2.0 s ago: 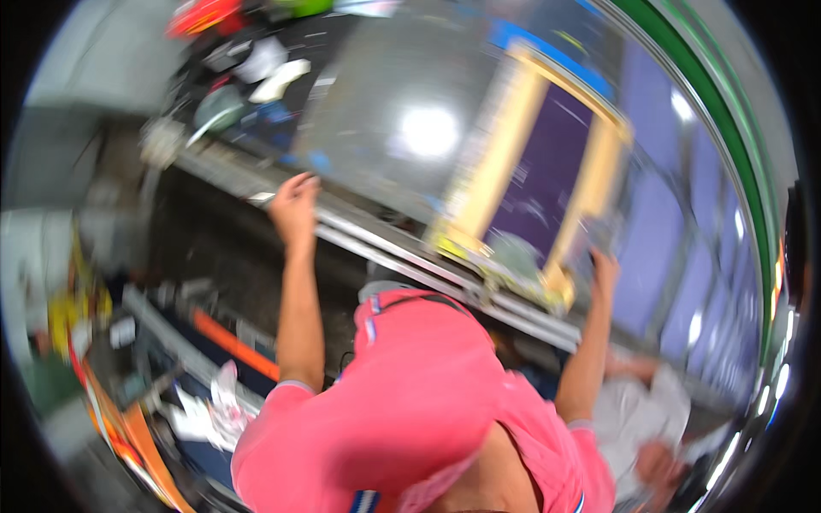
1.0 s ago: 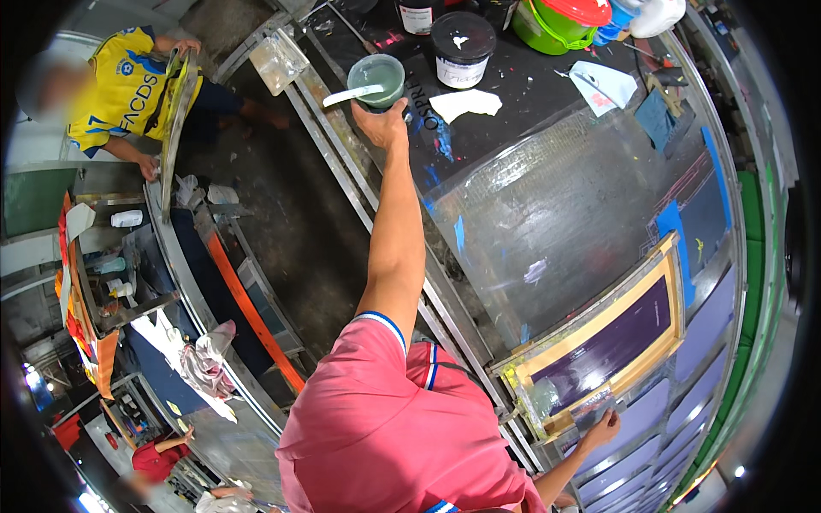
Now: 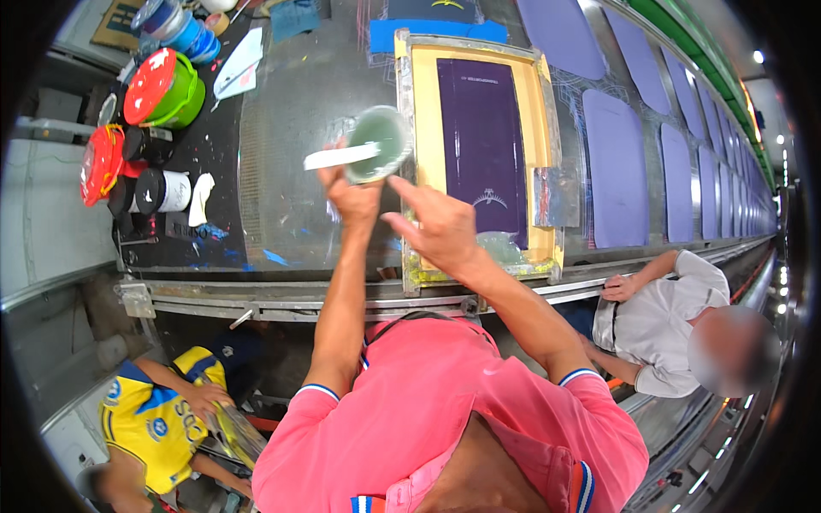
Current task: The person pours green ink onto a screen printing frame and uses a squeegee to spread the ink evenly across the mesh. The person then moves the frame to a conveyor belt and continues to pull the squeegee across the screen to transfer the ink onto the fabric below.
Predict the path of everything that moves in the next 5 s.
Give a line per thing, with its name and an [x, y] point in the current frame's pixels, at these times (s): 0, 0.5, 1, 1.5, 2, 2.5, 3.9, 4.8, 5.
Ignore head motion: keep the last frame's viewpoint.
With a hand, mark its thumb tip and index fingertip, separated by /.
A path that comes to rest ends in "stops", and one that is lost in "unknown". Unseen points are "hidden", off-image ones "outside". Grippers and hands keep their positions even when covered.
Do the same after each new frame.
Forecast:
clear plastic cup of green ink: [377, 144] [505, 122] [518, 93] [519, 94] [518, 96] [521, 106] [517, 100] [486, 96] [458, 110]
white plastic spatula: [341, 156] [530, 82] [567, 94] [612, 79] [615, 76] [588, 111] [590, 118] [563, 143] [548, 165]
left hand: [382, 164]/[345, 142] [488, 140]/[475, 108] [480, 120]/[474, 80] [486, 124]/[471, 80] [490, 127]/[474, 83] [472, 115]/[490, 82] [471, 112]/[483, 72] [466, 120]/[443, 88] [446, 132]/[425, 113]
right hand: [392, 217]/[397, 185] [481, 101]/[492, 96] [547, 112]/[540, 104] [603, 91]/[595, 82] [619, 93]/[613, 82] [576, 120]/[569, 113] [560, 116]/[559, 107] [524, 150]/[522, 144] [529, 168]/[527, 163]

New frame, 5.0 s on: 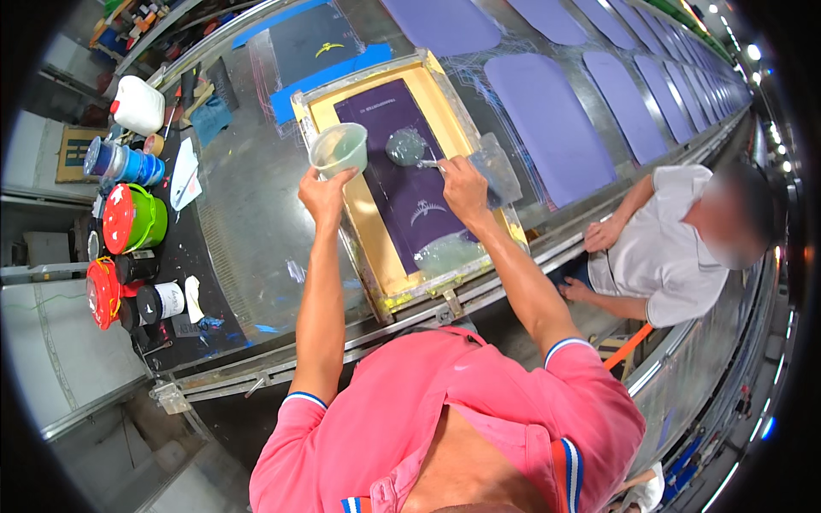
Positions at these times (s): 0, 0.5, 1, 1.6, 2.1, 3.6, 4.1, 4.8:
clear plastic cup of green ink: [339, 151] [344, 173] [399, 181] [378, 209] [343, 251] [348, 280] [408, 248] [395, 259]
white plastic spatula: [427, 163] [439, 158] [405, 156] [348, 198] [309, 247] [322, 275] [385, 222] [355, 243]
gray squeegee: [495, 173] [495, 173] [495, 173] [495, 173] [485, 174] [453, 224] [480, 282] [473, 286]
left hand: [353, 170]/[332, 160] [356, 197]/[336, 181] [401, 214]/[380, 178] [395, 237]/[359, 210] [371, 274]/[330, 256] [368, 298]/[332, 289] [422, 271]/[380, 252] [414, 282]/[365, 268]
right hand: [444, 166]/[440, 162] [461, 157]/[454, 154] [413, 129]/[410, 130] [473, 123]/[489, 107] [487, 174]/[503, 155] [474, 207]/[451, 188] [494, 244]/[501, 225] [494, 241]/[513, 230]

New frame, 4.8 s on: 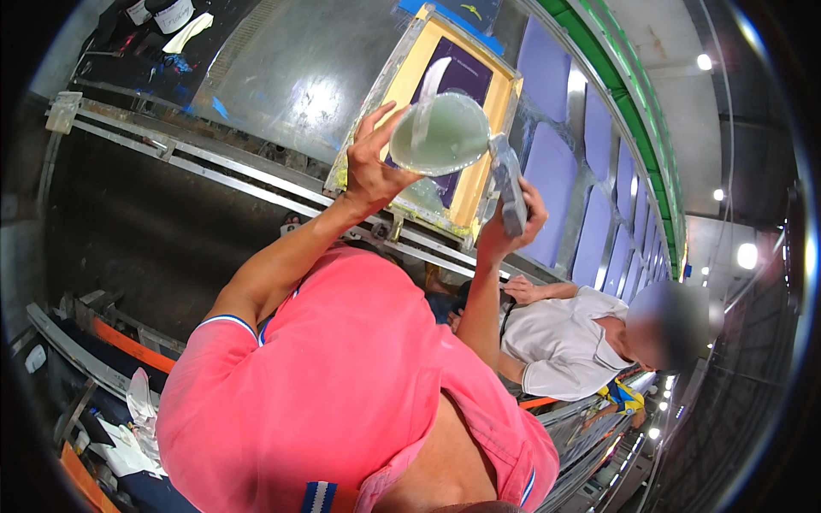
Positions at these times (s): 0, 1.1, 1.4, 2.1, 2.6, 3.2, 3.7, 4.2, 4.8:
clear plastic cup of green ink: [439, 133] [349, 126] [366, 148] [447, 139] [431, 124] [361, 138] [344, 137] [367, 146] [439, 152]
white plastic spatula: [428, 95] [331, 104] [356, 125] [447, 100] [417, 87] [334, 110] [317, 112] [356, 122] [442, 119]
gray squeegee: [507, 183] [437, 172] [480, 191] [503, 194] [490, 181] [415, 167] [411, 170] [468, 181] [493, 202]
left hand: [424, 165]/[413, 116] [355, 158]/[328, 121] [360, 172]/[344, 132] [436, 169]/[422, 118] [415, 153]/[403, 102] [361, 167]/[335, 129] [352, 167]/[324, 133] [363, 172]/[343, 131] [427, 178]/[418, 128]
right hand: [505, 191]/[525, 195] [447, 176]/[441, 158] [481, 205]/[491, 186] [506, 211]/[526, 214] [484, 186]/[498, 180] [423, 170]/[422, 149] [411, 171]/[400, 156] [471, 195]/[476, 174] [503, 223]/[514, 218]

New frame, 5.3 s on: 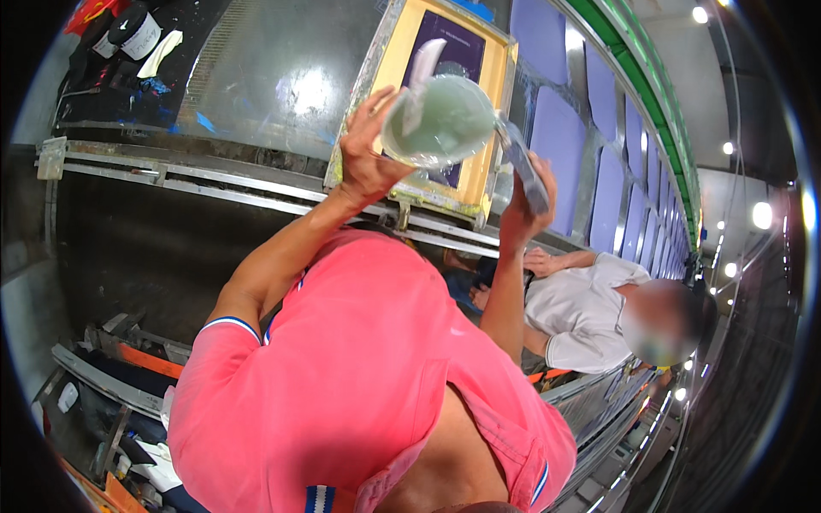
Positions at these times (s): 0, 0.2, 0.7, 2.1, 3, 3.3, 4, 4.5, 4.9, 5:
clear plastic cup of green ink: [439, 122] [394, 118] [362, 128] [395, 140] [431, 116] [372, 119] [320, 135] [337, 135] [385, 141] [402, 141]
white plastic spatula: [419, 83] [369, 85] [332, 102] [398, 106] [414, 76] [346, 87] [281, 117] [312, 113] [381, 109] [402, 107]
gray squeegee: [521, 163] [474, 160] [426, 146] [516, 169] [514, 165] [461, 162] [388, 156] [434, 151] [498, 154] [510, 157]
left hand: [427, 157]/[403, 97] [393, 153]/[367, 104] [363, 161]/[332, 123] [389, 167]/[374, 123] [420, 153]/[393, 92] [373, 153]/[344, 109] [339, 161]/[295, 128] [345, 164]/[313, 130] [381, 168]/[364, 125] [395, 168]/[381, 122]
right hand: [518, 174]/[533, 162] [487, 170]/[497, 148] [432, 146]/[430, 124] [517, 185]/[536, 165] [504, 175]/[523, 164] [470, 163]/[475, 143] [386, 148]/[375, 130] [452, 147]/[442, 127] [507, 169]/[519, 145] [515, 175]/[530, 151]

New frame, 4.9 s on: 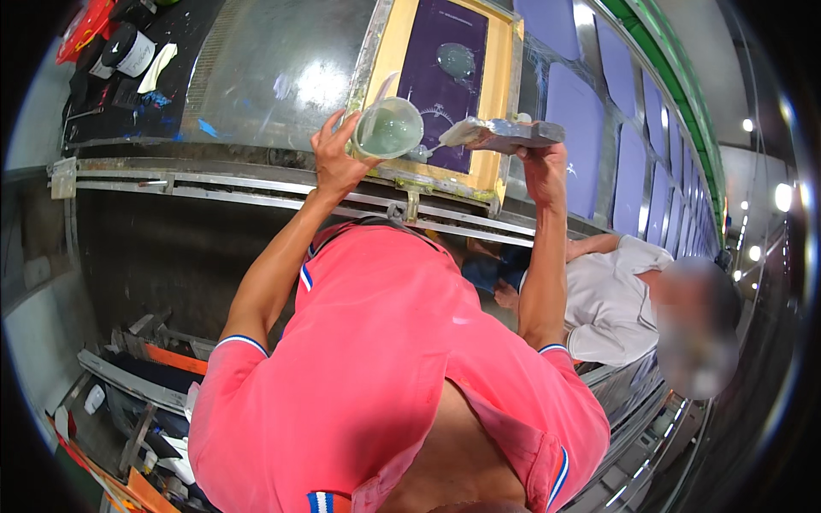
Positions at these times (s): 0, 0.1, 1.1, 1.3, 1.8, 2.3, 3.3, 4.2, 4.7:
clear plastic cup of green ink: [387, 130] [405, 128] [357, 118] [336, 125] [311, 136] [322, 129] [405, 115] [329, 124] [334, 130]
white plastic spatula: [380, 97] [401, 93] [324, 91] [299, 102] [276, 119] [292, 109] [394, 78] [298, 105] [309, 108]
gray squeegee: [505, 135] [516, 137] [467, 144] [439, 130] [413, 144] [418, 144] [451, 170] [398, 133] [438, 147]
left hand: [385, 157]/[364, 115] [399, 156]/[381, 110] [363, 150]/[327, 112] [347, 155]/[307, 123] [337, 160]/[290, 135] [343, 156]/[300, 126] [405, 155]/[379, 104] [345, 155]/[306, 122] [345, 161]/[313, 128]
right hand: [516, 151]/[527, 125] [522, 156]/[537, 130] [476, 143]/[480, 123] [444, 124]/[443, 106] [414, 139]/[400, 122] [419, 130]/[406, 121] [473, 203]/[474, 189] [397, 128]/[390, 110] [446, 137]/[432, 121]

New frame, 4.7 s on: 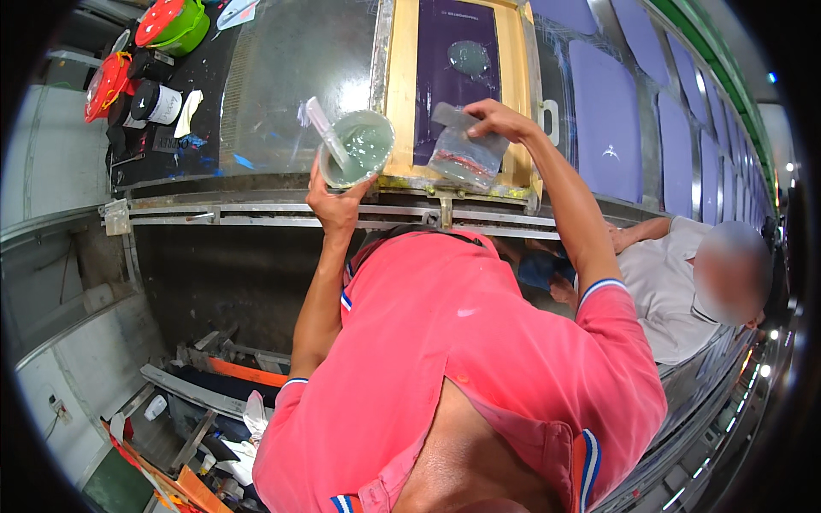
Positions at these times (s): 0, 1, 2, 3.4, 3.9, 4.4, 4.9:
clear plastic cup of green ink: [357, 149] [409, 122] [552, 90] [640, 205] [637, 271] [637, 271] hidden
white plastic spatula: [327, 133] [383, 85] [554, 45] [655, 171] [657, 246] hidden hidden
gray squeegee: [467, 149] [491, 146] [450, 138] [439, 154] [469, 153] [486, 146] [464, 125]
left hand: [372, 176]/[337, 150] [410, 156]/[374, 111] [523, 121]/[519, 66] [603, 195]/[610, 153] [375, 69]/[399, 63] [311, 151]/[298, 147] [456, 159]/[455, 133]
right hand: [472, 137]/[457, 124] [507, 176]/[507, 161] [451, 165]/[445, 156] [463, 161]/[467, 152] [490, 162]/[486, 149] [505, 160]/[506, 148] [474, 146]/[470, 141]

